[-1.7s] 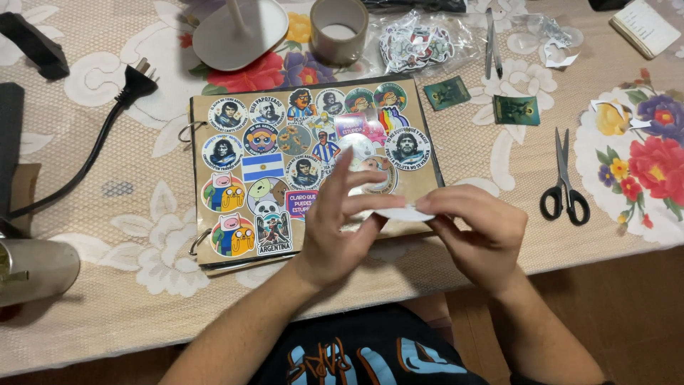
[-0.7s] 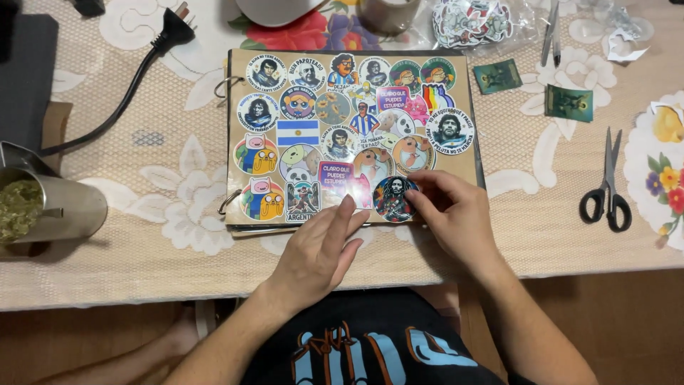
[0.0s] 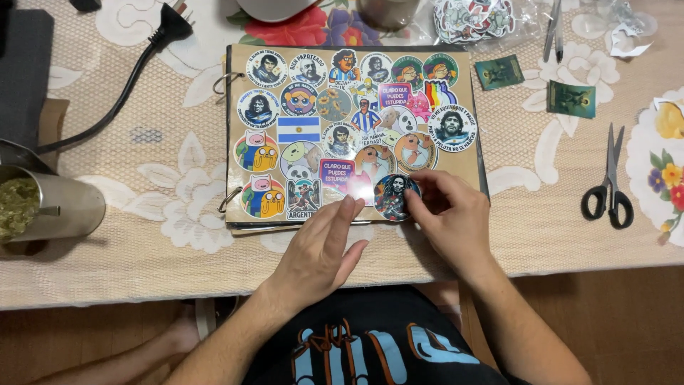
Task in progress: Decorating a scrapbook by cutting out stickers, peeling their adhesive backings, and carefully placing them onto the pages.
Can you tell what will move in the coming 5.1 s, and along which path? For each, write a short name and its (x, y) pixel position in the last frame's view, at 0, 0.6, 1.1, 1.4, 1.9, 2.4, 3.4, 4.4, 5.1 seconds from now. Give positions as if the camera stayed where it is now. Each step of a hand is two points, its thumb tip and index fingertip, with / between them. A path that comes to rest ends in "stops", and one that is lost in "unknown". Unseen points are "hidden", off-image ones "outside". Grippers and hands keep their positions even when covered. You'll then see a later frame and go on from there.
black-handled scissors: (609, 183) (609, 183) (609, 183) (609, 183) (623, 184) (535, 273) (485, 258) (580, 174) (622, 215)
small strip of clear tape: hidden hidden hidden hidden hidden (464, 178) (462, 184) (441, 200) (424, 218)
left hand: (363, 239)/(354, 196) (379, 253)/(371, 201) (357, 224)/(363, 198) (371, 216)/(371, 207) (401, 193)/(400, 185) (443, 184)/(450, 172) (444, 186)/(437, 184) (428, 206)/(401, 151) (408, 224)/(375, 171)
right hand: (408, 193)/(412, 177) (402, 203)/(400, 196) (401, 229)/(400, 201) (565, 165)/(588, 153) (600, 205)/(619, 184) (488, 304)/(502, 268) (437, 287)/(452, 257) (557, 210)/(560, 188) (434, 214)/(440, 210)

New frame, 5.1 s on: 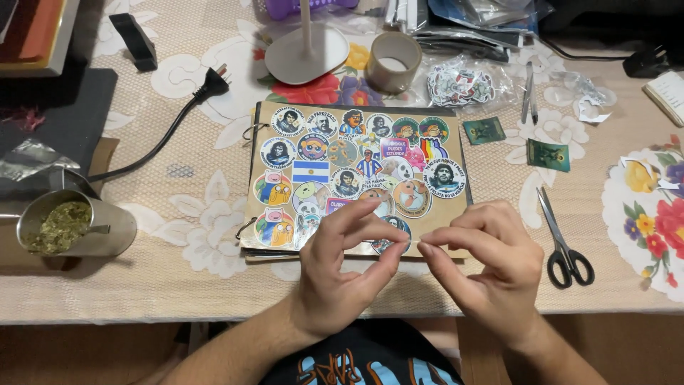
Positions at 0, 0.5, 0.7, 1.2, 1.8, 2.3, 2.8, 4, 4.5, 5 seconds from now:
small strip of clear tape: (414, 242) (413, 245) (416, 254) (418, 258) (417, 257) (416, 256) (419, 257) (444, 245) (445, 246) (434, 228)
left hand: (401, 247)/(374, 201) (373, 308)/(378, 321) (386, 350)/(408, 361) (403, 317)/(412, 331) (408, 257)/(377, 147) (408, 253)/(384, 146) (404, 254)/(372, 150) (433, 244)/(384, 147) (433, 248)/(387, 148) (424, 228)/(376, 144)
right hand: (423, 240)/(427, 237) (430, 240)/(428, 245) (428, 247)/(422, 250) (425, 258)/(424, 259) (426, 261)/(426, 251) (428, 258)/(425, 249) (439, 262)/(439, 253) (445, 258)/(452, 220) (474, 245)/(483, 210) (570, 260)/(565, 241)

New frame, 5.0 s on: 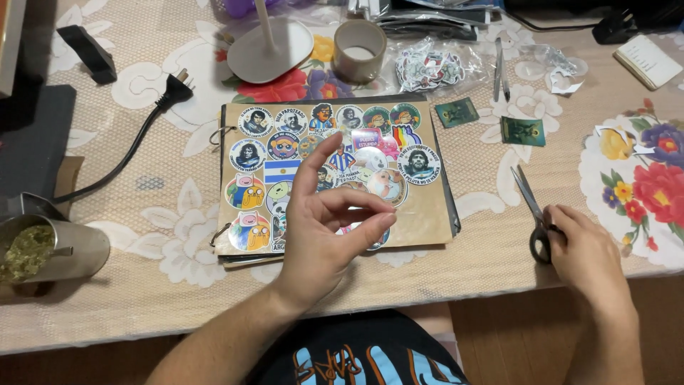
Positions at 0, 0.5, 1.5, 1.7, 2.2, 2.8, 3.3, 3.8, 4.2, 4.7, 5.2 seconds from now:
black-handled scissors: (538, 219) (541, 224) (429, 269) (434, 270) (444, 288) (589, 195) (584, 194) (577, 193) (569, 191) stops
green rectangular sticker: (523, 130) (523, 130) (523, 130) (523, 130) (523, 130) (523, 130) (529, 128) (527, 91) (382, 191) (389, 188) (391, 182)
small strip of clear tape: (404, 216) (399, 208) (418, 212) (421, 209) hidden hidden hidden hidden hidden hidden hidden
left hand: (392, 217)/(339, 136) (389, 215)/(322, 134) (406, 219)/(359, 144) (404, 218)/(363, 144) (408, 227)/(396, 149) (361, 192)/(318, 134) (364, 200)/(315, 136) (376, 217)/(331, 165) (374, 214)/(371, 251) (371, 218)/(382, 238) (364, 198)/(284, 142)
right hand: (554, 235)/(549, 216) (540, 248)/(557, 252) (395, 297)/(417, 280) (398, 298)/(420, 281) (483, 340)/(441, 324) (587, 216)/(599, 195) (519, 140)/(541, 111) (530, 109)/(542, 96) (402, 223)/(393, 227) (407, 228)/(398, 227) (405, 181)/(402, 173)

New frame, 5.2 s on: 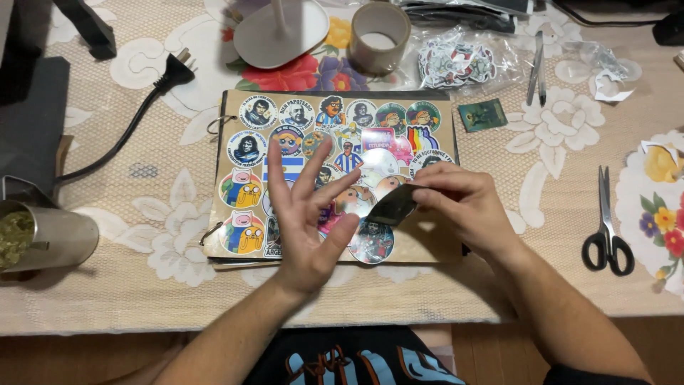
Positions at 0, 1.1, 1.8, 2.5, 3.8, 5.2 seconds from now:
green rectangular sticker: (393, 205) (414, 232) stops
green rectangular sticker: (482, 114) (482, 114) (482, 114) (480, 117) (411, 278) (433, 294)
left hand: (362, 218)/(274, 147) (389, 265)/(379, 205) (390, 261)/(397, 213) (371, 248)/(345, 164) (393, 338)/(395, 332) (416, 315)/(421, 308)
right hand: (413, 195)/(410, 185) (420, 218)/(420, 194) (410, 249)/(410, 245) (483, 136)/(479, 94) (440, 321)/(422, 302) (453, 331)/(443, 299)

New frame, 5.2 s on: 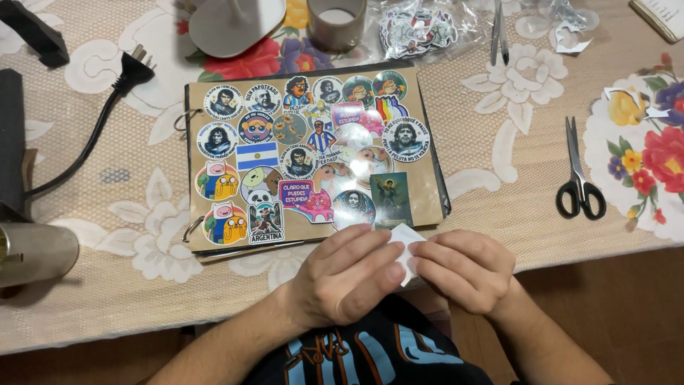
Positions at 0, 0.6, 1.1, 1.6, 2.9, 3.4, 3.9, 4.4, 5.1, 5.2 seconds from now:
green rectangular sticker: (406, 251) (434, 183) (423, 184) (422, 190) stops
left hand: (391, 273)/(393, 264) (382, 228)/(344, 143) (383, 231)/(366, 158) (384, 229)/(366, 158) (360, 235)/(303, 155) (246, 242)/(164, 185) (252, 252)/(263, 224) (280, 257)/(281, 244) (317, 248)/(310, 205) (316, 254)/(298, 198)
right hand: (427, 283)/(417, 256) (436, 190)/(454, 160) (422, 196)/(440, 160) (424, 197)/(437, 162) (416, 239)/(433, 168) (374, 261)/(385, 183) (369, 214)/(365, 181) (288, 256)/(285, 248) (406, 209)/(459, 162) (406, 200)/(454, 153)

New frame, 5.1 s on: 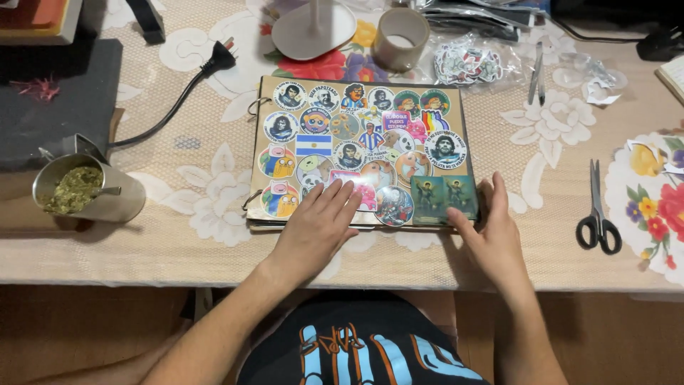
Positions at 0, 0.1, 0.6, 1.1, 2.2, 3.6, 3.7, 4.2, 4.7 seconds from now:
sticker-covered scrapbook: (361, 153) (363, 153) (364, 152) (365, 158) (373, 155) (419, 129) (429, 124) (421, 132) (427, 125)
left hand: (359, 233)/(361, 193) (361, 235)/(353, 183) (243, 123)/(241, 137) (297, 160)/(275, 134) (286, 165)/(265, 119) (529, 66)/(514, 3) (574, 74)/(518, 47) (608, 64)/(551, 81) (576, 58)/(601, 40)
right hand: (448, 208)/(500, 175) (449, 200)/(495, 168) (475, 141)/(491, 130) (479, 136)/(501, 127) (490, 122)/(490, 102) (558, 124)/(611, 79) (560, 126)/(608, 83) (545, 128)/(614, 103) (563, 136)/(647, 121)

